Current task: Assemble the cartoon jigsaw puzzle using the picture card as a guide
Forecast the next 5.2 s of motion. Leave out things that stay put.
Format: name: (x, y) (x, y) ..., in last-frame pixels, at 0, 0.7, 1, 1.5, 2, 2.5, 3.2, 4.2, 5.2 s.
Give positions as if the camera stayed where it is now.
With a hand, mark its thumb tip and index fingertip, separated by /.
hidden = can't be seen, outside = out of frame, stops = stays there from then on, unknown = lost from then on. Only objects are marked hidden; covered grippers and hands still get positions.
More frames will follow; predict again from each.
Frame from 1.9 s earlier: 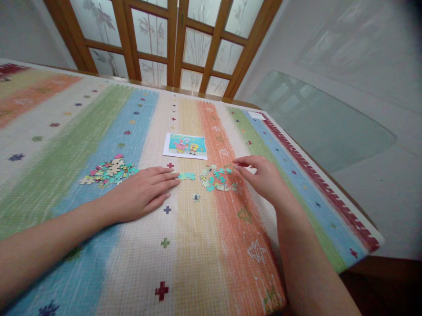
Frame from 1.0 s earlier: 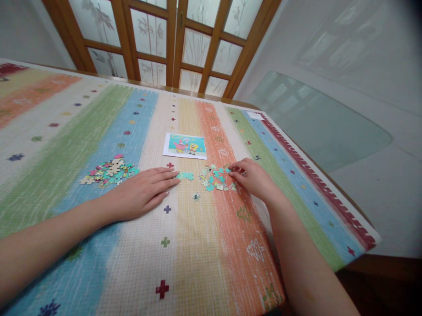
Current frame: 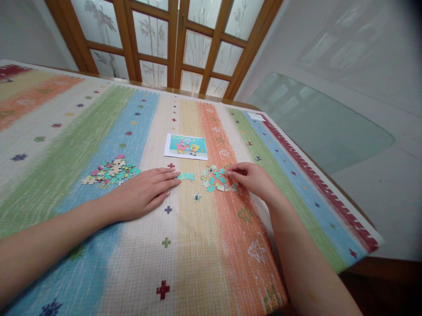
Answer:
turquoise jigsaw piece: (226, 172) (207, 171) (204, 172) (196, 176) stops
right hand: (228, 173)/(227, 175) (205, 172)/(205, 172) (203, 173)/(202, 173) (199, 174)/(196, 175) (203, 168)/(201, 171) (209, 177)/(200, 173) (217, 179)/(207, 176) (215, 184)/(206, 189) (204, 189)/(206, 187)

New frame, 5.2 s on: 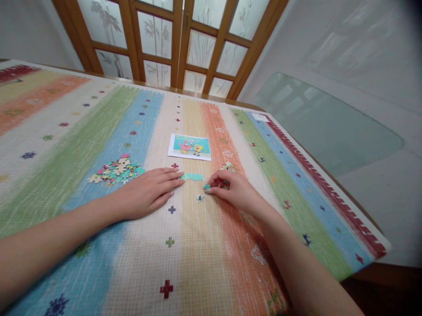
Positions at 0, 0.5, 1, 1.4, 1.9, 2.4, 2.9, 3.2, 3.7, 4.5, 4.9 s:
right hand: (207, 189)/(209, 188) (207, 192)/(207, 188) (202, 190)/(202, 186) (201, 191)/(203, 190) (206, 191)/(208, 189) (208, 192)/(207, 191) (205, 183)/(204, 182) (205, 181)/(203, 182) (203, 182)/(201, 186) (205, 192)/(202, 187) (208, 190)/(201, 186)

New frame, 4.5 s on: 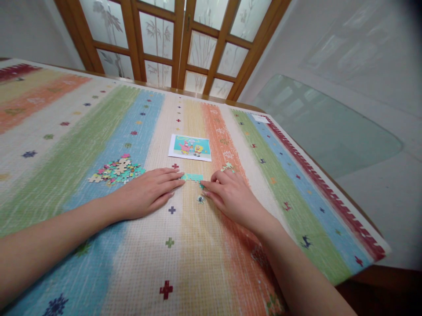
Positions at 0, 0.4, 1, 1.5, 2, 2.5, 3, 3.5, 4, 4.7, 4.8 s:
turquoise jigsaw piece: (202, 184) (202, 184) (215, 186) stops
turquoise jigsaw piece: hidden hidden hidden hidden (232, 175) (232, 174) (236, 174) (237, 168) (178, 186) (165, 186) (165, 186)
left hand: (172, 194)/(184, 184) (172, 194)/(184, 184) (172, 195)/(184, 184) (173, 194)/(186, 185) (191, 205)/(196, 189) (189, 204)/(197, 191) (174, 189)/(182, 176) (174, 182)/(180, 171) (166, 170)/(176, 166) (166, 175)/(177, 171) (166, 175)/(177, 172)
right hand: (205, 192)/(202, 187) (208, 191)/(201, 187) (208, 182)/(204, 183) (253, 159)/(247, 156) (241, 178)/(234, 176) (239, 176)/(231, 174) (237, 177)/(239, 176) (237, 171)/(241, 169) (183, 189)/(181, 189) (174, 185)/(167, 187) (174, 185)/(168, 186)

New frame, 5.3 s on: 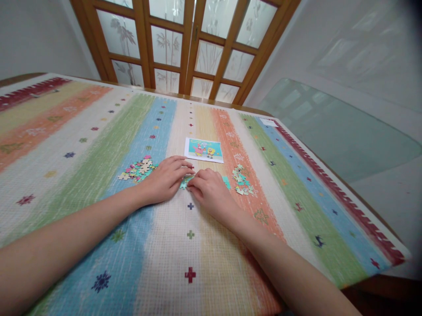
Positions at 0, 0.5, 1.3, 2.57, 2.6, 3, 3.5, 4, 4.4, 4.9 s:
turquoise jigsaw piece: hidden hidden hidden hidden hidden hidden (247, 181) (245, 178) (251, 173) (235, 189)
left hand: (182, 177)/(195, 175) (182, 178)/(195, 176) (182, 180)/(194, 177) (172, 185)/(185, 174) (172, 185)/(185, 174) (173, 185)/(184, 176) stops
right hand: (190, 185)/(189, 188) (190, 187)/(190, 189) (217, 176)/(209, 175) (259, 179)/(254, 178) (258, 181)/(253, 180) (249, 185)/(247, 182) (250, 183)/(247, 181) (245, 179)/(244, 178) (252, 175)/(253, 177) (236, 190)/(231, 186)

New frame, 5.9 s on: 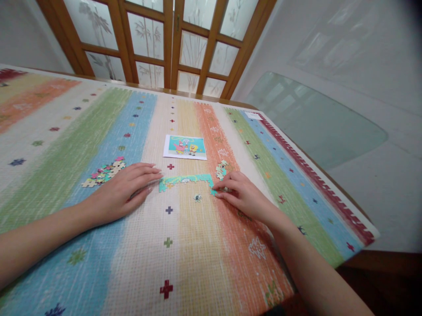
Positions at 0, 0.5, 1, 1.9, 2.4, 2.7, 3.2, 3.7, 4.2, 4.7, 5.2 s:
right hand: (218, 194)/(213, 191) (218, 193)/(216, 191) (216, 191)/(215, 189) (218, 195)/(215, 195) (219, 194)/(215, 193) (217, 192)/(216, 192) (213, 193)/(212, 189) (216, 193)/(211, 191) (218, 194)/(215, 195) (234, 177)/(226, 175) (226, 175)/(224, 170)

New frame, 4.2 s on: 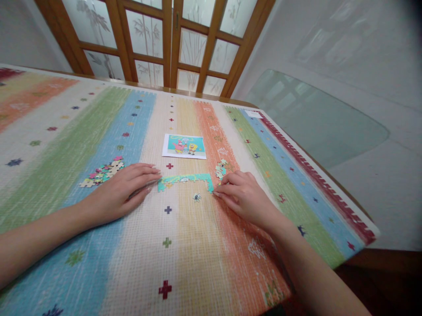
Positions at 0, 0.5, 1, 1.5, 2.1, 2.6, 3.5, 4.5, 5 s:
turquoise jigsaw piece: hidden hidden (224, 172) (227, 170) (205, 187) (160, 192) (159, 196) stops
left hand: (149, 190)/(164, 180) (148, 190)/(163, 180) (148, 189)/(162, 180) (148, 189)/(163, 180) (148, 189)/(162, 180) (147, 191)/(162, 187) stops
right hand: (218, 194)/(215, 195) (234, 176)/(225, 174) (226, 174)/(224, 169) (223, 172)/(230, 170) (209, 190)/(203, 187) (160, 194)/(164, 197) (156, 200)/(160, 198) (215, 156)/(207, 157) (240, 177)/(235, 174)

